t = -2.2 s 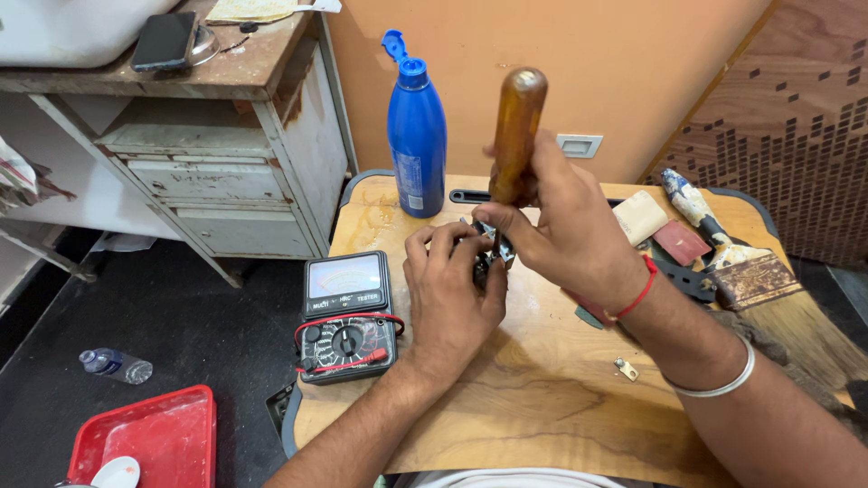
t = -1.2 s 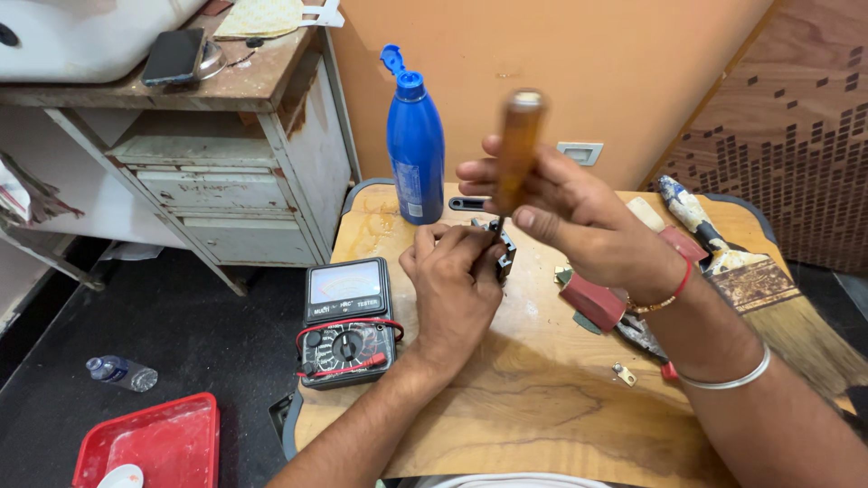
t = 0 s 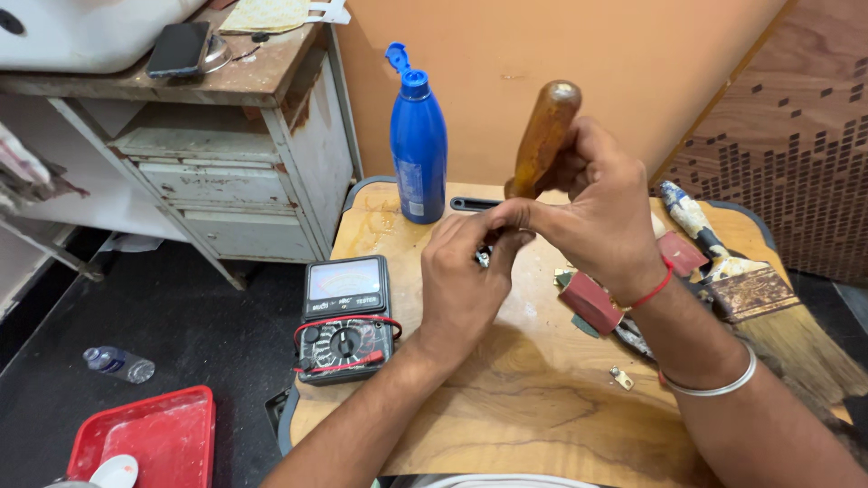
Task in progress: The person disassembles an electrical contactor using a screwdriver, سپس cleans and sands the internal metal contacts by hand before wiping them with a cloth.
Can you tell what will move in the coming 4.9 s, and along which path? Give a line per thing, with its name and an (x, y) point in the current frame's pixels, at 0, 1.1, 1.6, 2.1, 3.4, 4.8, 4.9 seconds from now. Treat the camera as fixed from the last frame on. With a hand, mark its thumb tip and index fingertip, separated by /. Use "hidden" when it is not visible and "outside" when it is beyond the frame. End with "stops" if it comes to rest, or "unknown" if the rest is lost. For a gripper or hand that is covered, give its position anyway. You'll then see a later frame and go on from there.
amber-handled screwdriver: (533, 165) (505, 176) (519, 188) (530, 183) (504, 182) (510, 178) (512, 174)
black electrical contactor: (486, 255) (503, 261) (470, 240) (475, 241) (497, 263) stops
left hand: (520, 234)/(509, 217) (502, 233)/(507, 234) (508, 239)/(504, 238) (507, 238)/(508, 231) (498, 240)/(508, 235) (503, 236)/(507, 237) (508, 236)/(504, 227)
right hand: (496, 206)/(527, 151) (502, 215)/(486, 185) (499, 231)/(480, 196) (495, 222)/(487, 192) (490, 229)/(519, 180) (495, 217)/(485, 183) (488, 208)/(501, 174)

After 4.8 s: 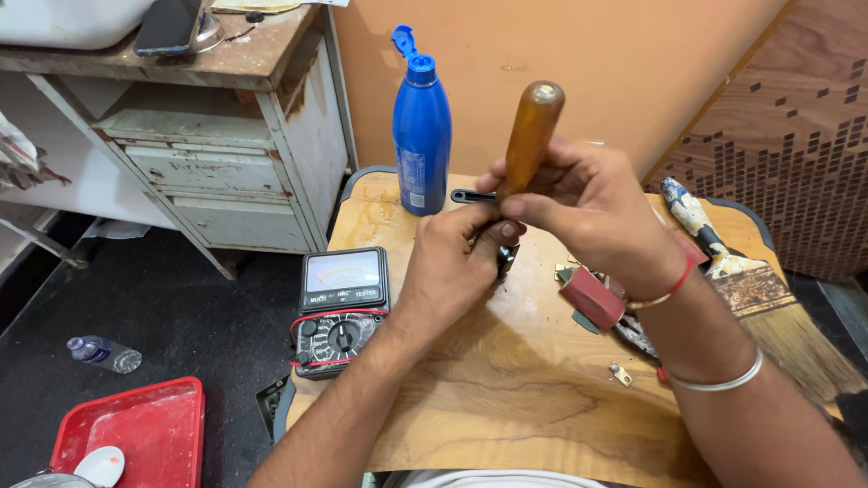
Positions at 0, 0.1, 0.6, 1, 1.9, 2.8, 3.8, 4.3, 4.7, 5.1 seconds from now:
amber-handled screwdriver: (522, 163) (522, 159) (518, 161) (518, 160) (519, 171) (532, 131) (494, 151) (535, 153) (488, 166) (495, 151)
black electrical contactor: (503, 255) (501, 252) (501, 254) (501, 252) (493, 247) (485, 245) (490, 251) (495, 254) stops
left hand: (508, 225)/(512, 225) (513, 224)/(509, 215) (507, 224)/(510, 225) (502, 223)/(507, 225) (518, 269)/(498, 217) (493, 275)/(471, 208) (493, 282)/(473, 230) (498, 290)/(486, 220) (500, 293)/(488, 237) (500, 291)/(485, 233)
right hand: (505, 203)/(494, 168) (495, 194)/(510, 159) (492, 206)/(503, 173) (498, 201)/(526, 169) (502, 210)/(489, 190) (498, 76)/(502, 142) (516, 135)/(516, 181) (509, 85)/(533, 129) (464, 205)/(509, 195) (451, 164)/(491, 181)

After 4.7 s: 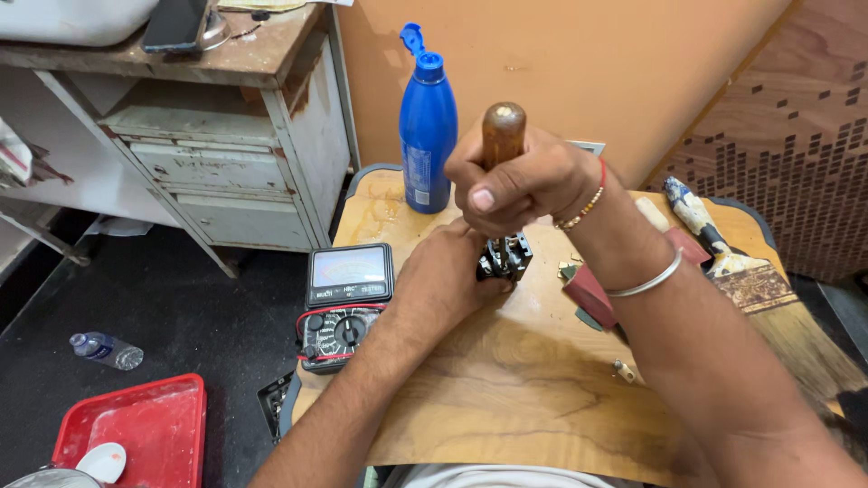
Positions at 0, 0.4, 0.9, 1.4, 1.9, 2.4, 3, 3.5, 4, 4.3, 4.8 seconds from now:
amber-handled screwdriver: (503, 156) (509, 142) (569, 141) (508, 188) (526, 200) (527, 195) (560, 199) stops
black electrical contactor: (502, 256) (502, 253) (505, 248) (504, 245) (511, 244) (514, 242) (504, 241) stops
dirty grey-brown cloth: (766, 369) (766, 369) (766, 369) (766, 369) (766, 369) (766, 369) (766, 369) (847, 370) (746, 333) (762, 353) (731, 373)
folded dark red sandpaper: (589, 294) (589, 294) (589, 294) (589, 294) (589, 294) (589, 294) (589, 294) (628, 307) (621, 288) (621, 288) (616, 297)
left hand: (506, 286)/(494, 231) (505, 285)/(491, 227) (510, 285)/(490, 211) (508, 284)/(491, 211) (501, 274)/(504, 208) (500, 270)/(506, 206) (582, 300)/(588, 248) (623, 325)/(636, 291) (643, 392)/(649, 372) (635, 369)/(713, 350) (605, 302)/(584, 245)
right hand: (474, 196)/(518, 187) (460, 156)/(499, 174) (548, 105)/(543, 108) (516, 203)/(511, 179) (543, 209)/(533, 186) (549, 202)/(529, 183) (736, 259)/(731, 244) (776, 338)/(784, 314) (710, 292)/(698, 299) (761, 271)/(751, 288) (686, 384)/(690, 327)

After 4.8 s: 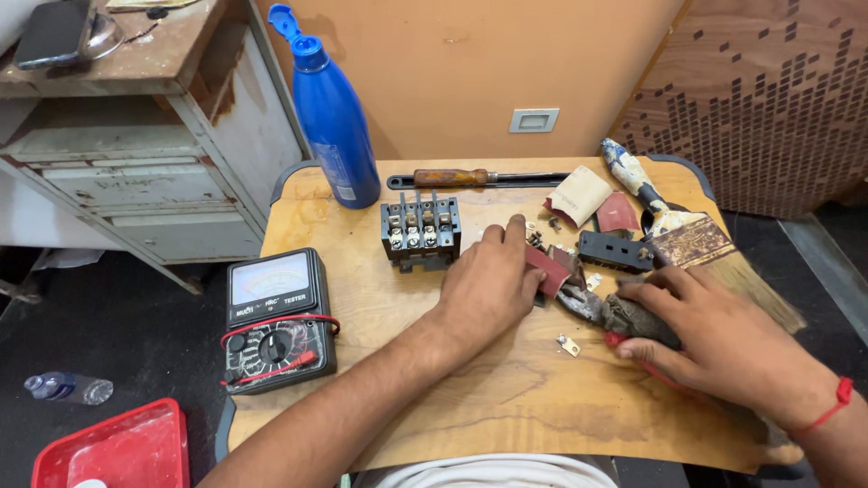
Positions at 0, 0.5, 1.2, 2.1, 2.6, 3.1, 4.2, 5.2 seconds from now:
dirty grey-brown cloth: (658, 329) (678, 346) stops
folded dark red sandpaper: (545, 270) (571, 277) (669, 202) (632, 214) (590, 223) (547, 245) (537, 276) (534, 257)
small metal terminal screw: hidden hidden hidden (559, 245) (539, 245) (522, 249) (532, 264) (532, 268)
left hand: (540, 276)/(514, 221) (566, 299)/(567, 242) (507, 271)/(512, 237) (561, 242)/(555, 230) (527, 255)/(527, 234) (525, 261)/(520, 238) (531, 275)/(531, 269) (526, 273)/(523, 271)
right hand: (626, 345)/(628, 287) (610, 313)/(617, 246) (672, 213)/(686, 195) (644, 233)/(639, 209) (593, 240)/(605, 222) (553, 257)/(554, 223) (557, 245)/(567, 237) (549, 242)/(562, 229)

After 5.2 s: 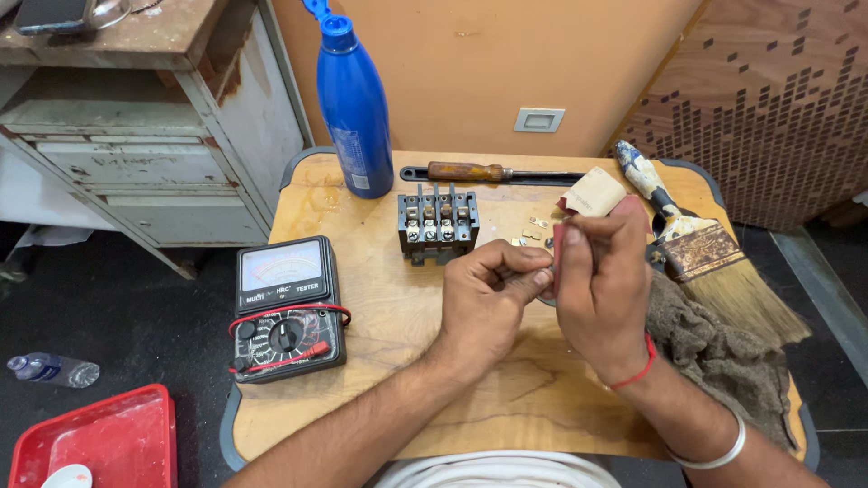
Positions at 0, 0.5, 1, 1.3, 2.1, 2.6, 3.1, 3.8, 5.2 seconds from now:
folded dark red sandpaper: (559, 255) (551, 248) (584, 266) (593, 269) (549, 263) (552, 264) (555, 265) (556, 269) (570, 259)
small metal terminal screw: (551, 266) (545, 261) (539, 256) (547, 256) hidden hidden (540, 251) hidden (550, 261)
left hand: (543, 271)/(542, 268) (540, 279)/(542, 271) (530, 261)/(527, 253) (532, 257)/(548, 253) (541, 270)/(542, 261) (533, 259)/(535, 247) (536, 265)/(535, 248) (544, 273)/(543, 259) (533, 269)/(539, 261)
right hand: (573, 240)/(587, 227) (564, 230)/(570, 222) (554, 266)/(553, 256) (558, 263)/(566, 251) (557, 236)/(547, 222) (552, 254)/(549, 232) (565, 247)/(568, 223) (564, 248)/(567, 233) (563, 259)/(554, 256)

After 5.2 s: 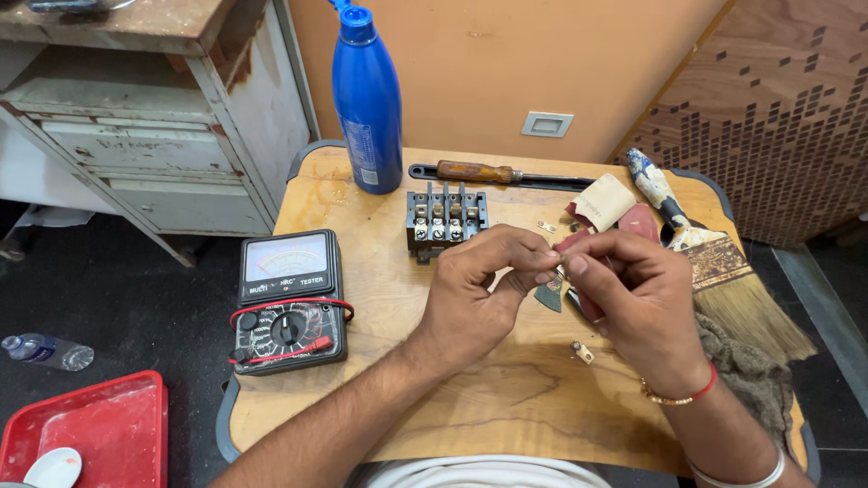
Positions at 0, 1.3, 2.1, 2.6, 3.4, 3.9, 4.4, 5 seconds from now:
folded dark red sandpaper: (580, 264) (556, 266) (562, 263) (620, 202) (656, 282) (684, 298) (717, 281) (780, 289)
small metal terminal screw: (559, 266) hidden hidden hidden hidden (515, 278) stops
left hand: (544, 273)/(550, 266) (548, 284)/(549, 287) (560, 296)/(561, 297) (516, 287)/(524, 277) (606, 288)/(604, 277) (626, 292)/(617, 271) (619, 295)/(615, 269) (616, 283)/(616, 265)
right hand: (573, 264)/(564, 261) (568, 249)/(554, 232) (573, 255)/(558, 239) (616, 215)/(615, 206) (645, 318)/(645, 294) (666, 322)/(665, 305) (719, 293)/(718, 246) (775, 279)/(761, 278)

